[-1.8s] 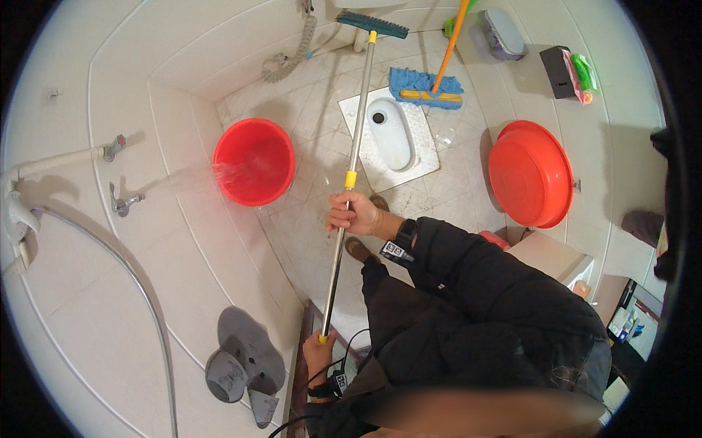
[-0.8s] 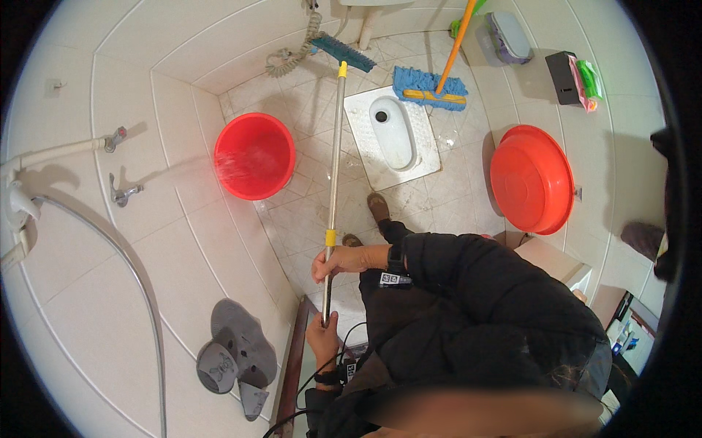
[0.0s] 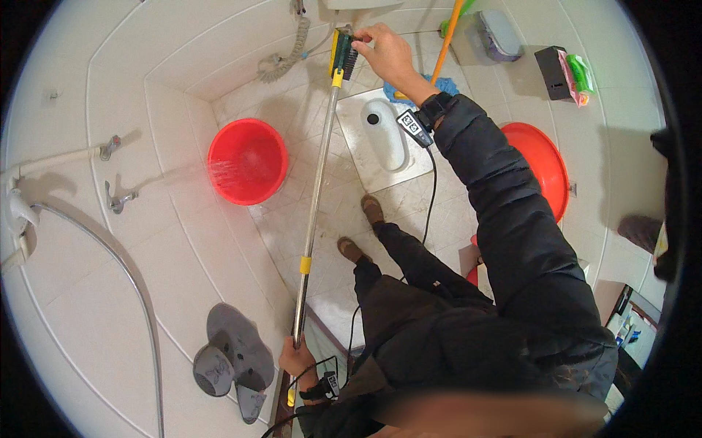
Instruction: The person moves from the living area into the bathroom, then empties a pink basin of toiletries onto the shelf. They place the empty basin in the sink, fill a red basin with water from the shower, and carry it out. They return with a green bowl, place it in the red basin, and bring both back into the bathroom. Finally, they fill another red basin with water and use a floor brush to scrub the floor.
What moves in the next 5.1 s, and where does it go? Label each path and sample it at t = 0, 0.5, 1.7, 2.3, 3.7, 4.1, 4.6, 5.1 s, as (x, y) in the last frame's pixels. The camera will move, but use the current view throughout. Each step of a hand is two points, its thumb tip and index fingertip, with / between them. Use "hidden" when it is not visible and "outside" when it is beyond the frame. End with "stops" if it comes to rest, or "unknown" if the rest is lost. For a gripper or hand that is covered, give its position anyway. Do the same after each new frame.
long-handled floor brush: (316, 197) (331, 198) (325, 210) (323, 215) (299, 207) (275, 210) (301, 209) (315, 238)
left hand: (302, 333)/(296, 347) (303, 335)/(297, 346) (297, 340)/(290, 351) (297, 348)/(292, 356) (301, 338)/(293, 352) (296, 337)/(290, 352) (301, 335)/(294, 347) (323, 336)/(311, 335)
right hand: (357, 44)/(360, 36) (381, 36)/(386, 33) (394, 46)/(398, 48) (384, 43)/(387, 49) (407, 73)/(411, 72) (421, 93)/(423, 83) (435, 89)/(433, 82) (384, 120)/(388, 122)

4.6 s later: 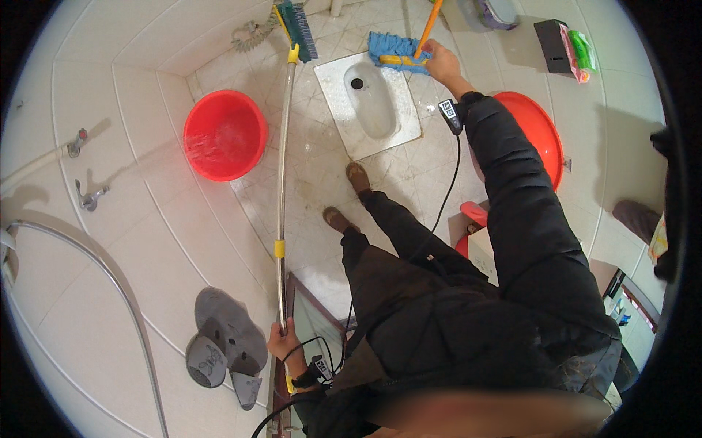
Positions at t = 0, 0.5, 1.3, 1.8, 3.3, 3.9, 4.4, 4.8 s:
long-handled floor brush: (282, 186) (299, 215) (303, 234) (317, 240) (338, 196) (362, 169) (364, 169) (368, 168)
red plastic bucket: (225, 135) (225, 135) (225, 135) (225, 135) (431, 169) (426, 147) (445, 158) (446, 151)
chrome tap with lever handle: (89, 198) (89, 198) (104, 190) hidden (95, 184) stops
left hand: (291, 319)/(285, 333) (313, 318)/(301, 319) (334, 321)/(325, 322) (346, 321)/(339, 324) (324, 275)/(317, 273) (349, 229)/(342, 231) (350, 234)/(343, 234) (354, 236)/(349, 237)
right hand: (426, 55)/(424, 47) (370, 87)/(374, 90) (89, 180)/(71, 186) (241, 142)/(229, 138) (440, 178)/(441, 177) (436, 163)/(437, 163) (453, 160)/(454, 159) (453, 150)/(452, 150)

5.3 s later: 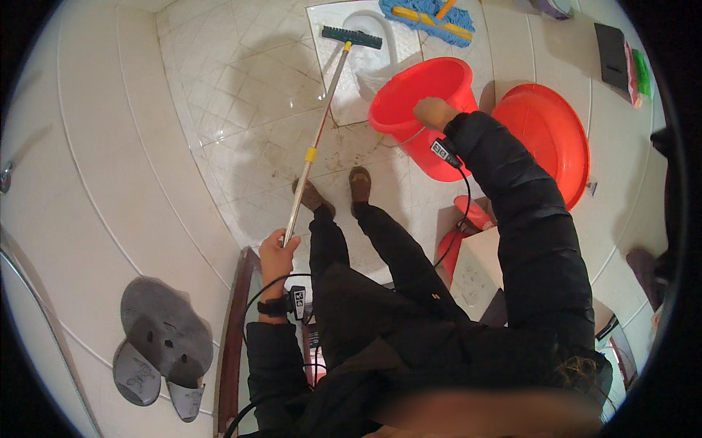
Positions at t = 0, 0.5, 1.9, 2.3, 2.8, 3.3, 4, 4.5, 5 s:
long-handled floor brush: (318, 134) (326, 150) (209, 194) (185, 167) (131, 147) (127, 107) (99, 1) hidden hidden
red plastic bucket: (423, 112) (426, 113) (266, 102) (254, 101) stops
left hand: (298, 238)/(292, 235) (307, 240)/(296, 233) (254, 291)/(247, 288) (250, 269)/(242, 255) (177, 272)/(171, 246) (97, 322)/(95, 308) (74, 303)/(65, 289) (68, 311)/(61, 307) (74, 312)/(68, 308)
right hand: (426, 118)/(426, 117) (424, 110)/(424, 107) (314, 133)/(310, 131) (250, 176)/(229, 171) (186, 195)/(174, 190) (157, 132)/(156, 131) (104, 15)/(106, 11) unknown

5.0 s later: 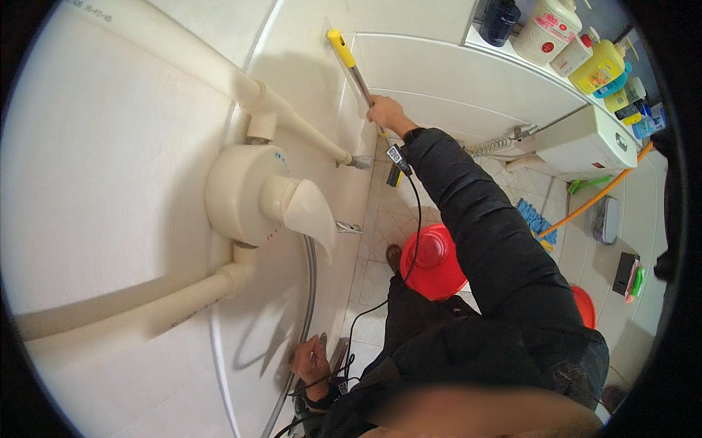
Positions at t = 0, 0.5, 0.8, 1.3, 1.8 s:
left hand: (316, 342)/(316, 338) (317, 341)/(317, 337) (318, 342)/(318, 337) (319, 342)/(319, 336) (330, 343)/(330, 339)
right hand: (371, 117)/(370, 108) (368, 117)/(372, 109) (369, 118)/(372, 110) (368, 119)/(368, 109) (419, 170)/(415, 161)

